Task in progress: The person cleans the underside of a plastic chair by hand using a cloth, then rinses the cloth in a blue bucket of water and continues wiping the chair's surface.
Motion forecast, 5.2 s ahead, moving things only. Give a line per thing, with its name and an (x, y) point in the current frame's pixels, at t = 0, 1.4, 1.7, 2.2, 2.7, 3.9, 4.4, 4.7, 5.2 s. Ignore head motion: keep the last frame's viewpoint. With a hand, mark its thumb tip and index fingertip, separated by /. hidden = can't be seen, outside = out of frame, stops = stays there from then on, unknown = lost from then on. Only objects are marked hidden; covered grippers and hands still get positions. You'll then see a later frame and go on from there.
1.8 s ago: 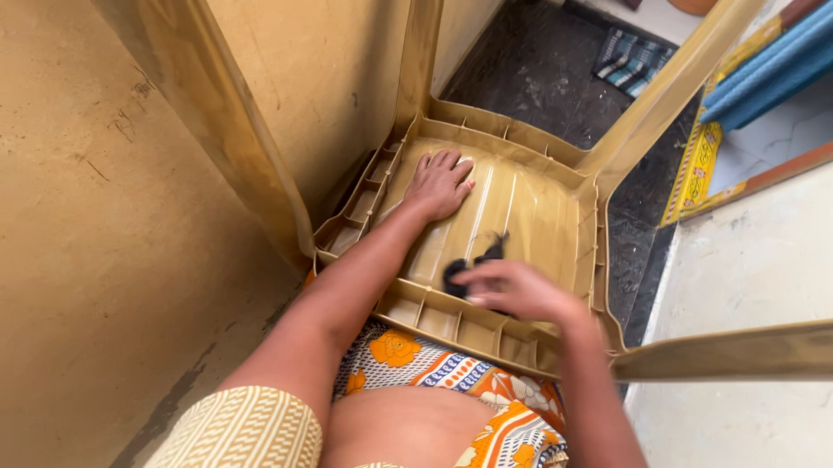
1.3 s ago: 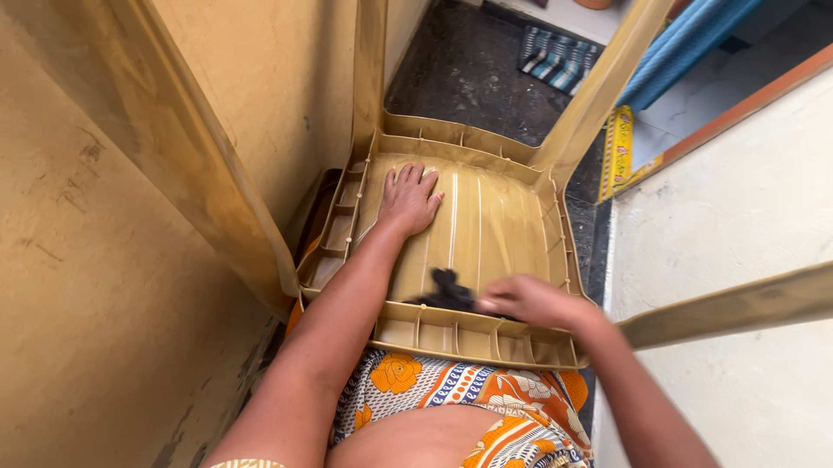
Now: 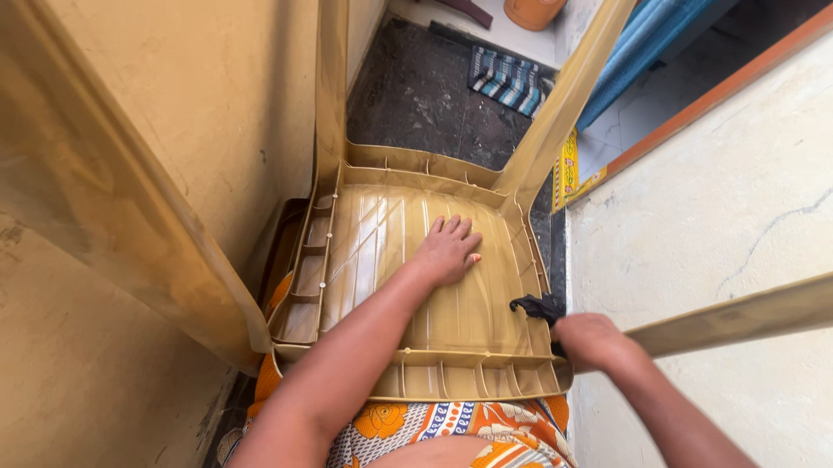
black cloth: (541, 309) (541, 308) (588, 239) (524, 266) (549, 219) (536, 220) (513, 217) (508, 215) (534, 207)
right hand: (570, 354)/(561, 348) (559, 304)/(548, 299) (606, 251)/(605, 232) (546, 277)/(527, 251) (568, 211)/(564, 202) (546, 230)/(545, 216) (523, 229)/(543, 216) (517, 226)/(531, 223) (561, 196)/(562, 204)

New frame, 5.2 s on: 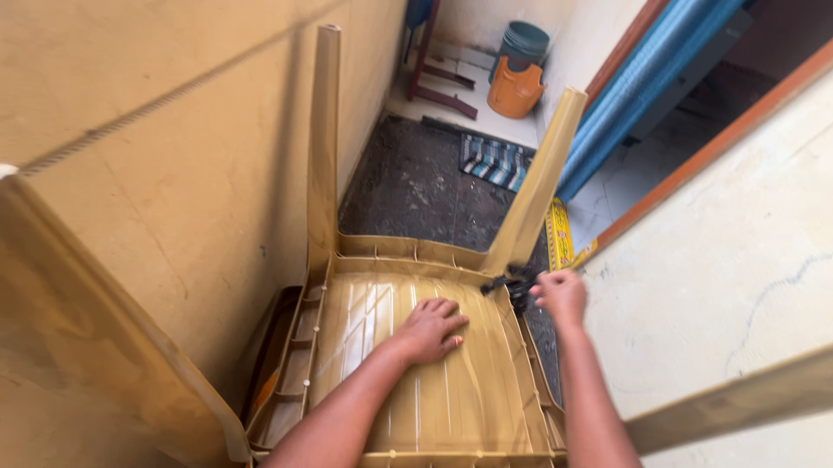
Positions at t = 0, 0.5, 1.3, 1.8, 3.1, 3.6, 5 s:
black cloth: (517, 283) (507, 261) (550, 111) (507, 268) (480, 303) (387, 302) (362, 364)
left hand: (461, 342)/(465, 318) (463, 339)/(467, 315) (464, 330)/(465, 311) (472, 334)/(477, 310) (339, 254)/(313, 247) (330, 247)/(310, 248) (329, 255)/(308, 247)
right hand: (542, 273)/(544, 280) (512, 266)/(512, 258) (568, 113)/(561, 106) (525, 272)/(516, 264) (463, 285)/(476, 288) (335, 311)/(335, 293) (409, 380)/(389, 360)

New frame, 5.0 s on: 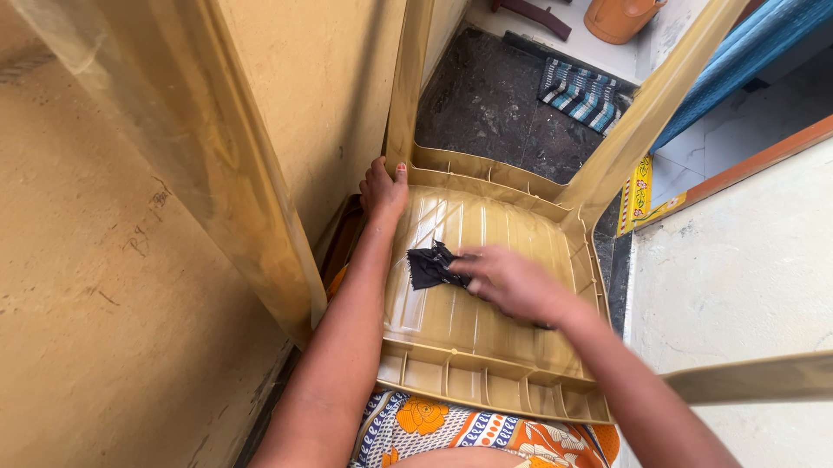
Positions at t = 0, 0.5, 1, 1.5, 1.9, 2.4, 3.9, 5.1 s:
black cloth: (436, 266) (548, 245) (556, 345) (512, 343) (468, 341) (468, 341) (530, 228) (460, 273)
left hand: (403, 167)/(382, 158) (406, 170)/(382, 159) (410, 176)/(382, 162) (409, 177)/(380, 159) (404, 178)/(377, 160) (460, 261)/(462, 235) (505, 242)/(519, 228) (434, 242)/(434, 229)
right hand: (476, 290)/(458, 270) (543, 243)/(556, 227) (570, 364)/(584, 368) (481, 353)/(480, 353) (420, 327)/(400, 321) (536, 260)/(538, 247) (543, 256)/(541, 243) (581, 245)/(572, 233)

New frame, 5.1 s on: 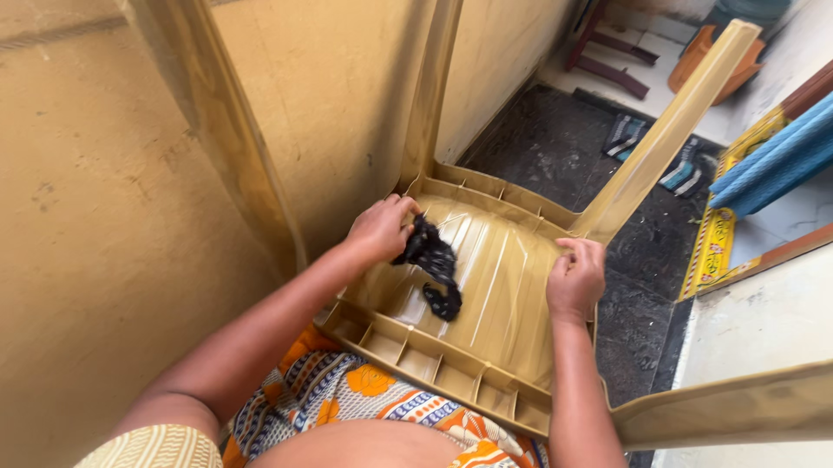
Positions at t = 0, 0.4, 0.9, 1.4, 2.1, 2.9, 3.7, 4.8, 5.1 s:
black cloth: (431, 260) (476, 255) (540, 237) (435, 193) (476, 328) (521, 259) (392, 251) (494, 333) (407, 302)
left hand: (417, 233)/(420, 223) (485, 313)/(491, 302) (529, 254)/(536, 235) (456, 217)/(441, 197) (465, 337)/(462, 346) (435, 191)/(441, 178) (397, 217)/(387, 197) (407, 229)/(394, 202) (405, 219)/(395, 202)
right hand: (563, 256)/(555, 244) (587, 259)/(594, 248) (589, 257)/(591, 249) (579, 255)/(578, 248) (586, 253)/(585, 246) (585, 243)/(585, 241) (383, 290)/(377, 273) (505, 339)/(532, 358) (396, 291)/(422, 305)

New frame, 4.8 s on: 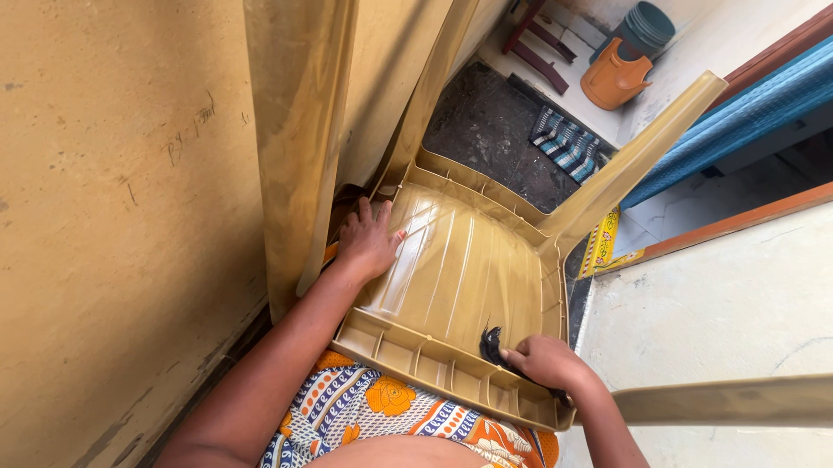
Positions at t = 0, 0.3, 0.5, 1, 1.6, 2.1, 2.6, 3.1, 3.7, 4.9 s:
black cloth: (496, 348) (416, 319) (386, 303) (529, 262) (416, 164) (393, 184) (444, 194) (406, 204) (449, 339) (478, 221)
left hand: (402, 233)/(385, 200) (401, 222)/(384, 199) (399, 217)/(386, 202) (403, 214)/(389, 203) (380, 199)/(374, 193) (370, 193)/(365, 178) (375, 193)/(373, 182) (374, 200)/(370, 188) (384, 212)/(377, 195) (388, 225)/(384, 214)
right hand: (504, 353)/(526, 369) (399, 305)/(419, 318) (376, 284)/(378, 288) (537, 247)/(539, 251) (419, 157)/(422, 144) (386, 191)/(385, 187) (465, 192)/(464, 179) (417, 213)/(406, 191) (480, 340)/(454, 351) (467, 241)/(470, 234)

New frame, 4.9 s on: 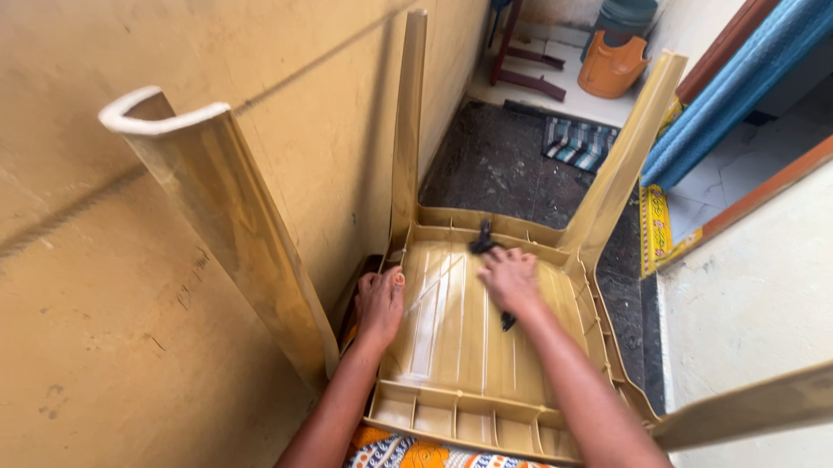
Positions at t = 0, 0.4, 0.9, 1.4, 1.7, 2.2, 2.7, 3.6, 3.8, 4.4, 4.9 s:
black cloth: (487, 250) (556, 278) (542, 388) (406, 372) (455, 342) (471, 274) (485, 262) (455, 352) (483, 269) (522, 266) (455, 238)
left hand: (402, 280)/(397, 270) (403, 277)/(397, 268) (404, 278)/(398, 269) (399, 277)/(396, 268) (400, 277)/(396, 267) (404, 278)/(397, 270) (402, 277)/(396, 268) (406, 288)/(396, 269) (417, 289)/(403, 270) (562, 305)/(550, 283) (441, 248)/(433, 238)
right hand: (482, 272)/(485, 263) (539, 294)/(556, 304) (548, 398)/(573, 407) (418, 366)/(412, 351) (461, 321)/(458, 316) (479, 293)/(482, 276) (500, 279)/(505, 265) (452, 330)/(448, 332) (550, 238)/(558, 227) (559, 263)/(575, 250) (561, 267)/(573, 254)

